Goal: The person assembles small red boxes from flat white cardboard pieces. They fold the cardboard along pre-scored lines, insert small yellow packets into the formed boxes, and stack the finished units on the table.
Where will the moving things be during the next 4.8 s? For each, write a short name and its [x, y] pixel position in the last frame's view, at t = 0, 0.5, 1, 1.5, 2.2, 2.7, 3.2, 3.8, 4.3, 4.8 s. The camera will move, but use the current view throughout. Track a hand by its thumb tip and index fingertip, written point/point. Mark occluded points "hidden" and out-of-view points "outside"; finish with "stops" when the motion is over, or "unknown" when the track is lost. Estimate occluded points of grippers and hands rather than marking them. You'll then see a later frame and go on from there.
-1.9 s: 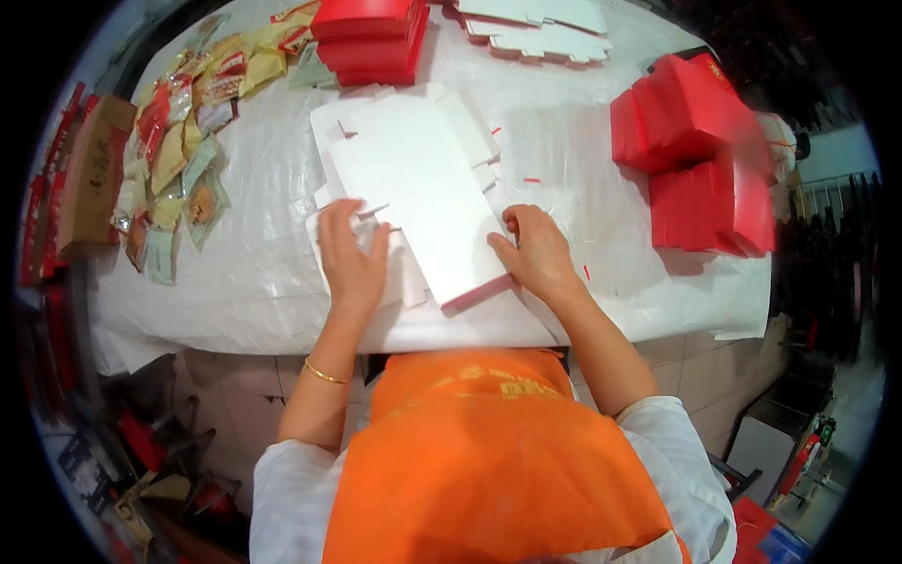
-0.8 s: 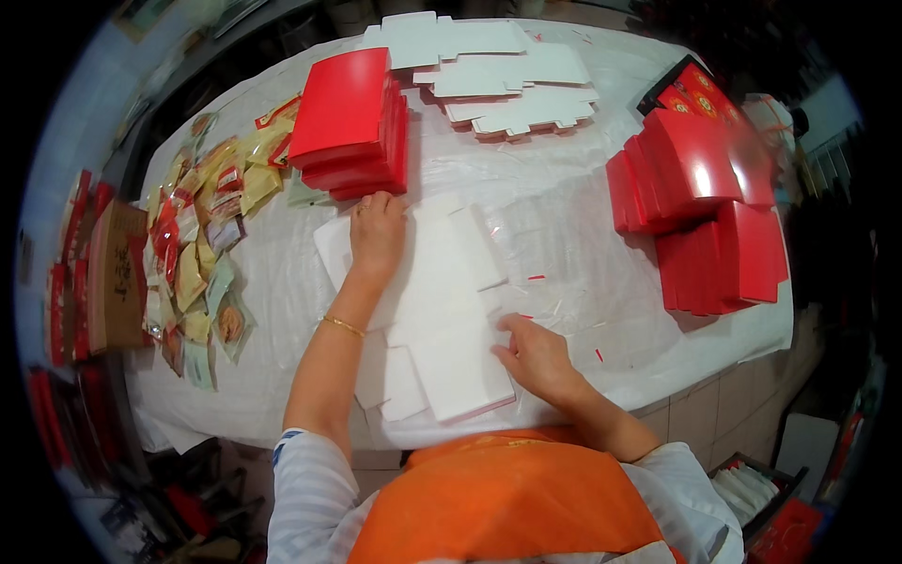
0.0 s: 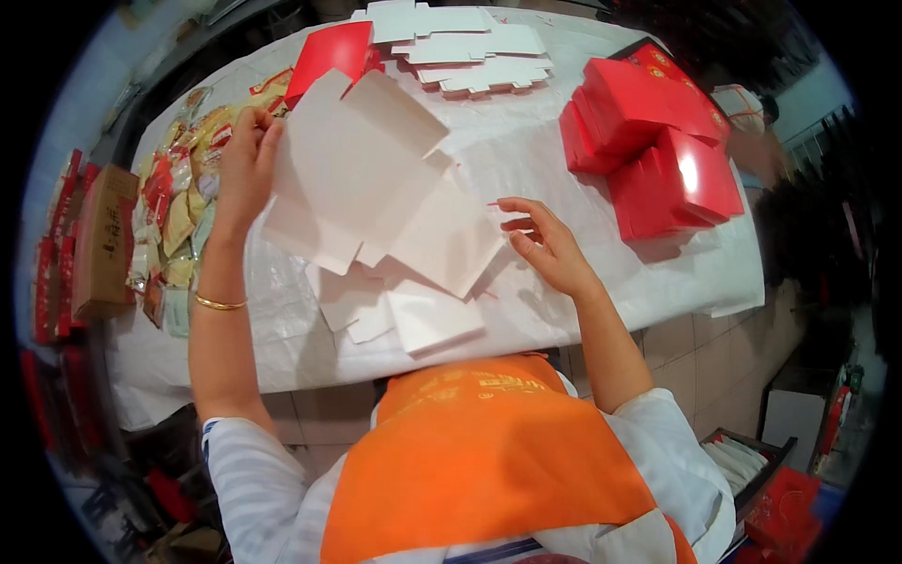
red and white cardboard box blank: [378, 190] [430, 203] [453, 283] [441, 290] [440, 318] [434, 330] stops
left hand: [281, 124]/[275, 124] [312, 156]/[325, 121] [461, 348]/[491, 336] [458, 357]/[466, 337] [420, 314]/[419, 297] [411, 321]/[410, 305] [411, 325]/[407, 302] [403, 321]/[410, 301] [407, 323]/[429, 320] [407, 330]/[426, 324]
right hand: [509, 240]/[507, 205] [470, 230]/[470, 226] [504, 275]/[512, 260] [465, 237]/[465, 218] [430, 272]/[410, 264] [440, 283]/[416, 276] [446, 290]/[419, 286] [445, 291]/[421, 285] [445, 295]/[421, 291] [444, 297]/[424, 294]

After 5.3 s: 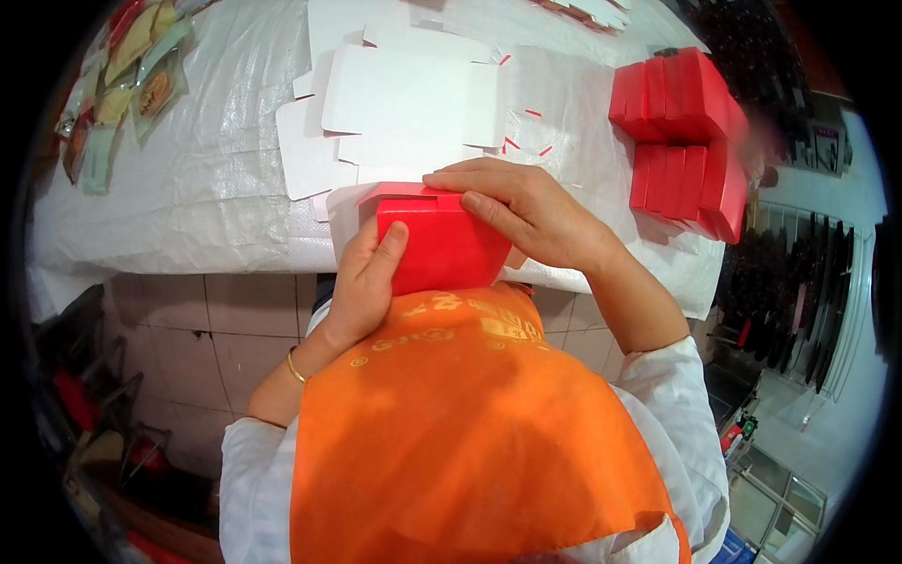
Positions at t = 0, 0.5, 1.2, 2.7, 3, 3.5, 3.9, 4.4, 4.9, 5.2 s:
red and white cardboard box blank: [438, 240] [435, 237] [433, 239] [440, 240] [440, 242] [450, 157] [463, 189] [492, 159] [469, 232] [489, 257]
left hand: [396, 221]/[421, 215] [391, 214]/[426, 208] [385, 206]/[423, 210] [388, 207]/[419, 216] [395, 203]/[425, 212] [336, 159]/[303, 113] [402, 151]/[401, 109] [426, 61]/[451, 80] [406, 142]/[426, 148] [424, 154]/[447, 158]
right hand: [468, 198]/[436, 184] [469, 199]/[436, 180] [468, 204]/[431, 179] [479, 234]/[434, 195] [479, 246]/[438, 197] [507, 173]/[512, 103] [520, 167]/[519, 107] [571, 102]/[539, 106] [534, 163]/[522, 139] [560, 187]/[533, 169]

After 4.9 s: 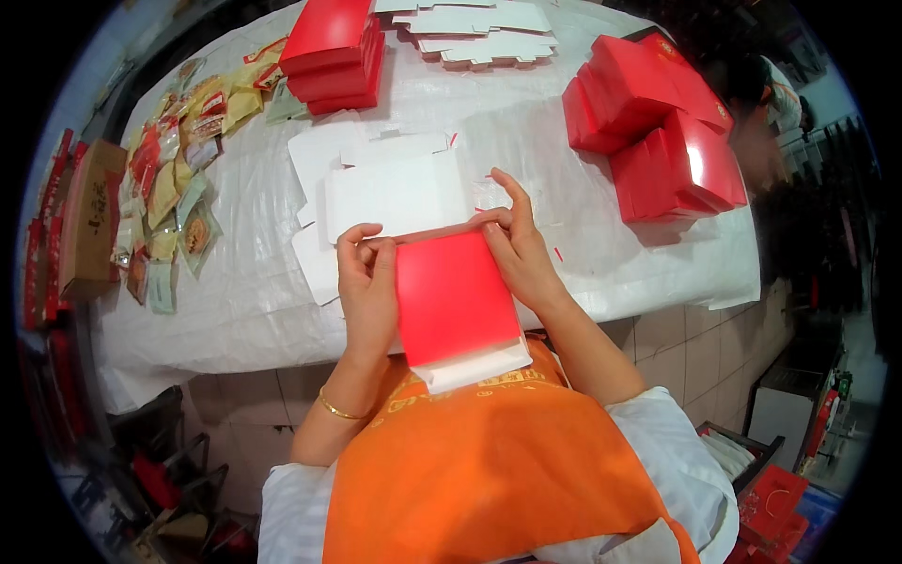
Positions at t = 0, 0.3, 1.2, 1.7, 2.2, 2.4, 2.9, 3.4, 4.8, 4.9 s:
red and white cardboard box blank: [454, 298] [457, 314] [466, 320] [466, 329] [463, 334] [465, 333] [472, 340] [454, 324] [396, 217] [390, 222]
left hand: [381, 242]/[400, 241] [378, 252]/[406, 247] [382, 285]/[409, 268] [384, 289]/[422, 274] [427, 306]/[431, 266] [427, 305]/[434, 268] [413, 291]/[428, 276] [406, 269]/[422, 259] [346, 248]/[344, 234] [343, 252]/[344, 237]
right hand: [490, 222]/[476, 206] [500, 238]/[477, 231] [516, 253]/[487, 241] [517, 272]/[481, 261] [519, 281]/[475, 275] [520, 280]/[473, 276] [514, 293]/[466, 287] [470, 276]/[442, 267] [441, 235]/[454, 194] [437, 237]/[450, 195]

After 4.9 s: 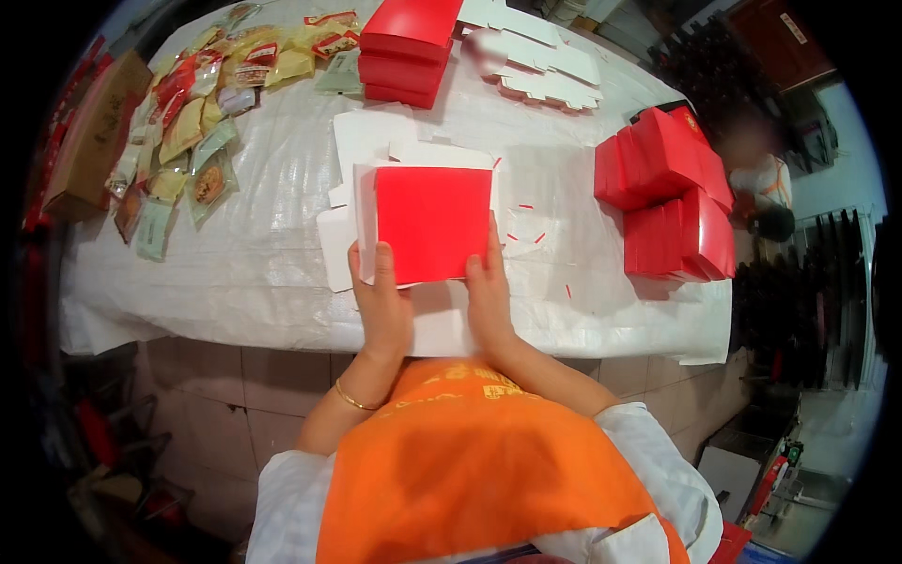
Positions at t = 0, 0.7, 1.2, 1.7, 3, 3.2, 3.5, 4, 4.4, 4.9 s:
red and white cardboard box blank: [431, 226] [459, 310] [473, 294] [468, 303] [479, 304] [470, 292] [443, 266] [502, 350] [504, 355] [511, 359]
left hand: [380, 244]/[379, 229] [409, 270]/[386, 230] [418, 350]/[414, 326] [418, 338]/[415, 335] [419, 336]/[415, 337] [409, 313]/[396, 293] [409, 253]/[383, 217] [479, 319]/[478, 278] [455, 305]/[480, 278] [466, 311]/[485, 277]
right hand: [474, 252]/[489, 214] [506, 282]/[516, 241] [524, 289]/[522, 265] [519, 294]/[517, 273] [535, 295]/[536, 271] [523, 293]/[525, 272] [500, 321]/[501, 290] [517, 313]/[489, 270] [508, 314]/[486, 277] [521, 325]/[499, 286]

